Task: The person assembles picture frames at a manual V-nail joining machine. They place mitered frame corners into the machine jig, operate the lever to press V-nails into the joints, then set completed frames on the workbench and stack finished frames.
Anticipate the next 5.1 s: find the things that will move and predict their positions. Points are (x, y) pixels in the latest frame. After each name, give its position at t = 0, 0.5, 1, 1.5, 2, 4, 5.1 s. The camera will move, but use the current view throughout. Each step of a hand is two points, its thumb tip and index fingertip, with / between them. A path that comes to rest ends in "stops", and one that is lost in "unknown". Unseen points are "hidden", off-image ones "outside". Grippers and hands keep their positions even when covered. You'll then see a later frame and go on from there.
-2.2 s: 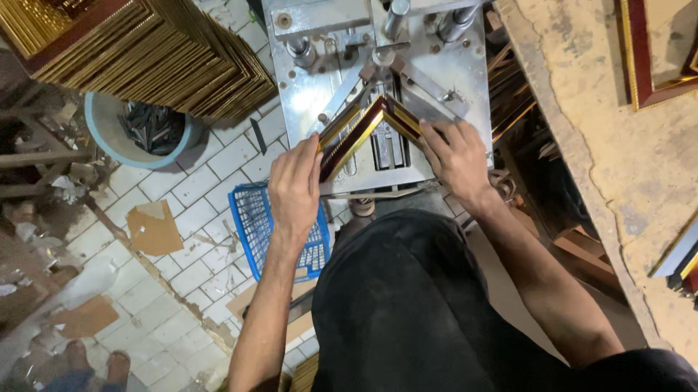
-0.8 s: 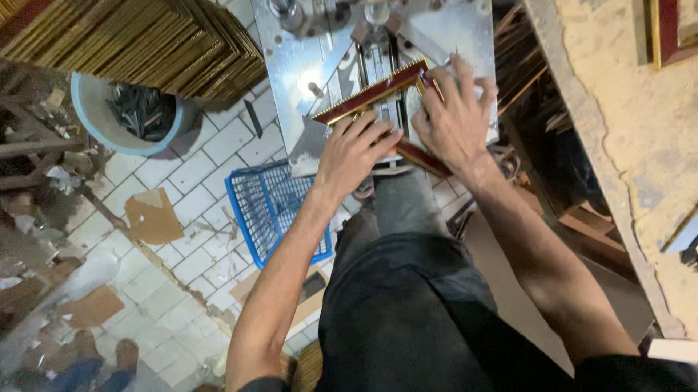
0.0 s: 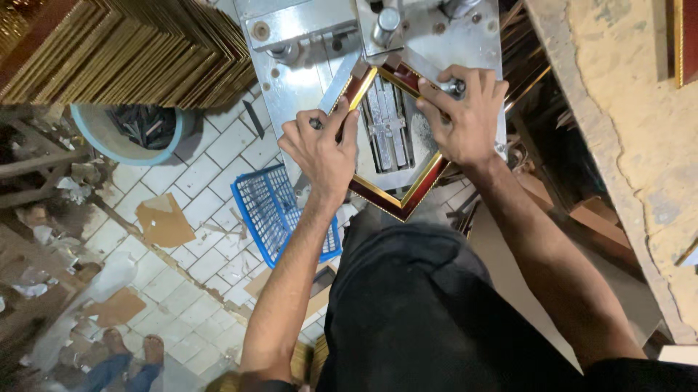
red and gold picture frame: (390, 136) (400, 201) (404, 158) (390, 141) (396, 142) outside outside
left hand: (355, 117)/(345, 104) (362, 227)/(361, 219) (368, 150)/(341, 125) (355, 113)/(340, 95) (353, 108)/(338, 96) (300, 150)/(284, 141) (422, 182)/(446, 176)
right hand: (422, 103)/(425, 87) (397, 153)/(380, 126) (444, 159)/(469, 145) (414, 104)/(417, 81) (412, 106)/(424, 79) outside (673, 145)/(692, 138)

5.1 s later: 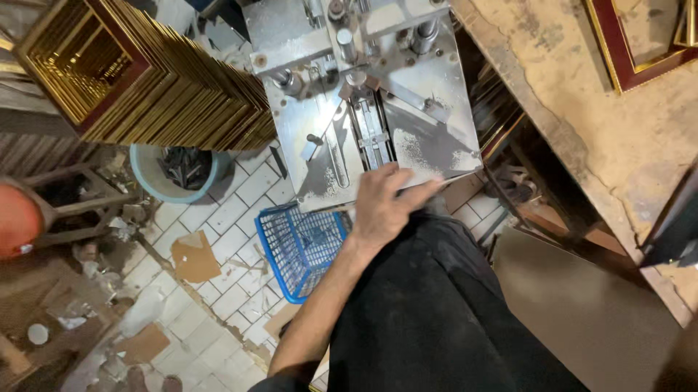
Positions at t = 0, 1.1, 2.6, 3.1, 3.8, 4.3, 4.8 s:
red and gold picture frame: hidden (363, 102) (366, 123) (371, 118) (371, 141) (379, 156) (379, 156)
red and gold moulding strip: hidden hidden outside (543, 181) (344, 147) (352, 116) (352, 117)
red and gold moulding strip: hidden hidden outside (576, 179) (399, 145) (405, 109) (396, 107)
left hand: (411, 194)/(429, 185) (344, 143)/(336, 126) (312, 156)/(298, 151) (397, 219)/(412, 203) (328, 179)/(320, 163) (350, 144)/(342, 131) (355, 142)/(346, 125)
right hand: (649, 150)/(666, 143) (420, 137)/(422, 120) outside (412, 240)/(421, 218) (426, 163)/(405, 137) (426, 141)/(421, 124) (412, 125)/(416, 113)

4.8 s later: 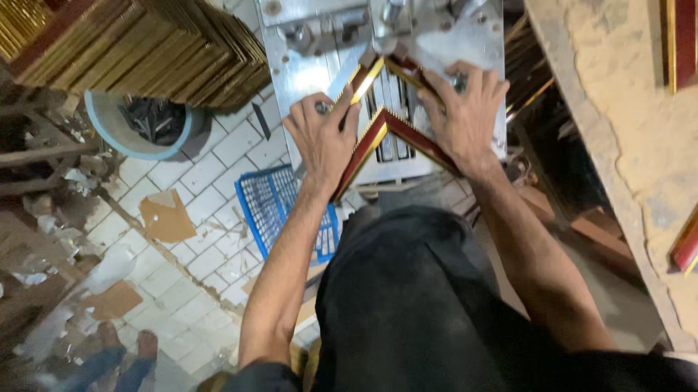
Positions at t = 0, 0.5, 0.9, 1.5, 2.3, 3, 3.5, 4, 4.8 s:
red and gold picture frame: (387, 131) (384, 157) (383, 145) (392, 132) (385, 169) (392, 128) (387, 130) (429, 158) outside
red and gold moulding strip: (362, 82) (372, 119) hidden hidden hidden hidden hidden hidden hidden
left hand: (362, 112)/(354, 90) (351, 170)/(348, 152) (341, 139)/(337, 123) (360, 114)/(347, 98) (340, 207)/(341, 202) (357, 109)/(347, 92) (353, 112)/(336, 89) (316, 133)/(285, 114) (319, 131)/(295, 116)
right hand: (427, 98)/(434, 84) (434, 145)/(419, 119) (433, 108)/(443, 90) (421, 103)/(424, 85) (396, 133)/(399, 107) (422, 100)/(425, 77) (417, 102)/(424, 74) (438, 233)/(436, 206) (665, 230)/(695, 232)

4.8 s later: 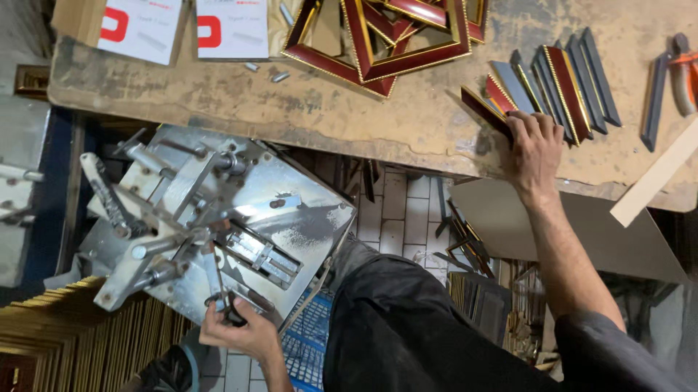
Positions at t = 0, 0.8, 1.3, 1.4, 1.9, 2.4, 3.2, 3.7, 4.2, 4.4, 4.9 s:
red and gold picture frame: hidden (344, 236) (248, 268) (244, 264) (238, 224) (244, 207) (253, 231) (244, 236) (244, 236) (244, 236) (236, 241)
red and gold moulding strip: hidden hidden hidden hidden hidden hidden (507, 95) (404, 160) (349, 274) (337, 305) (230, 283)
red and gold moulding strip: hidden hidden hidden hidden hidden hidden hidden hidden (345, 265) (349, 298) (252, 225)
left hand: (237, 298)/(213, 304) (323, 256)/(333, 240) (263, 297)/(242, 288) (255, 287)/(238, 282) (247, 261)/(228, 256) (237, 255)/(221, 254) (246, 278)/(217, 284) (320, 262)/(326, 255) (317, 302)/(311, 293) (324, 309)/(321, 299) (235, 323)/(220, 316)
right hand: (499, 134)/(512, 121) (354, 233)/(341, 229) (322, 224)/(302, 204) (320, 223)/(302, 205) (275, 216)/(263, 205) (292, 194)/(286, 187) (505, 118)/(531, 101) (419, 197)/(420, 182) (352, 278)/(350, 269) (339, 295)/(342, 301) (292, 223)/(270, 215)

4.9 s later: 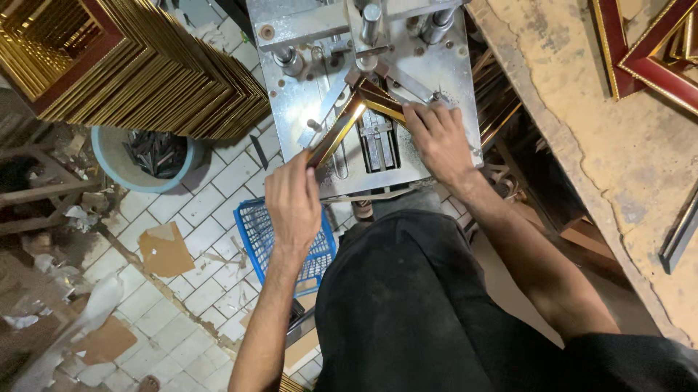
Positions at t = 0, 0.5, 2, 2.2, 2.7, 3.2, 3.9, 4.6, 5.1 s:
red and gold picture frame: (362, 107) (374, 142) (379, 142) (381, 147) (373, 168) (388, 170) (378, 142) (504, 97) (660, 0)
red and gold moulding strip: (333, 136) (348, 104) hidden hidden hidden hidden hidden hidden hidden
red and gold moulding strip: (387, 107) (415, 120) hidden hidden hidden hidden hidden hidden hidden
left hand: (307, 171)/(301, 154) (341, 133)/(336, 116) (346, 125)/(336, 115) (350, 130)/(340, 118) (349, 205)/(328, 199) (355, 147)/(335, 119) (352, 115)/(342, 113) (325, 142)/(297, 123) (317, 137)/(296, 120)
right hand: (418, 137)/(412, 113) (433, 149)/(434, 129) (403, 110)/(408, 91) (400, 114)/(407, 98) (398, 134)/(387, 112) (423, 183)/(452, 175) (405, 116)/(410, 96) (540, 158)/(534, 159) (643, 216)/outside

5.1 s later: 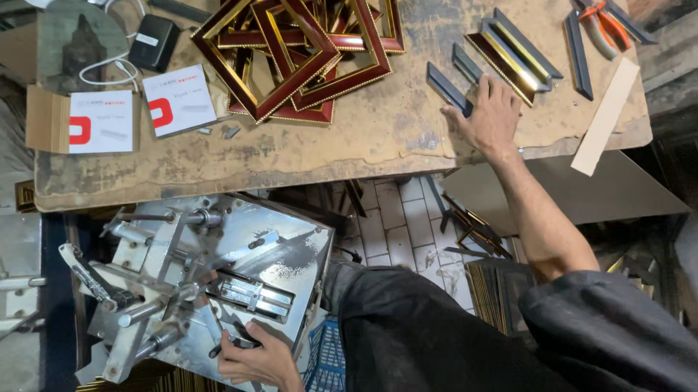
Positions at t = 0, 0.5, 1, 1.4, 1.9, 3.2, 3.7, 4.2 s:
red and gold L-shaped frame half: (458, 85) (320, 213) (236, 364) (210, 329) (191, 309) (239, 284) (149, 376) (149, 376)
red and gold moulding strip: hidden (497, 70) hidden hidden hidden (467, 80) (283, 281) (291, 320)
red and gold moulding strip: hidden (512, 59) hidden hidden hidden (478, 66) (274, 285) (312, 339)
left hand: (250, 326)/(225, 337) (296, 305)/(272, 292) (306, 303)/(308, 296) (260, 313)/(241, 322) (241, 303)/(225, 302) (242, 335)/(221, 348) (319, 274)/(312, 264) (301, 330)/(313, 319)
right hand: (444, 113)/(477, 79) (359, 217)/(354, 218) (325, 295)/(297, 297) (303, 251)/(277, 239) (262, 256)/(246, 251) (481, 86)/(498, 69) (314, 269)/(297, 239) (327, 280)/(307, 288)

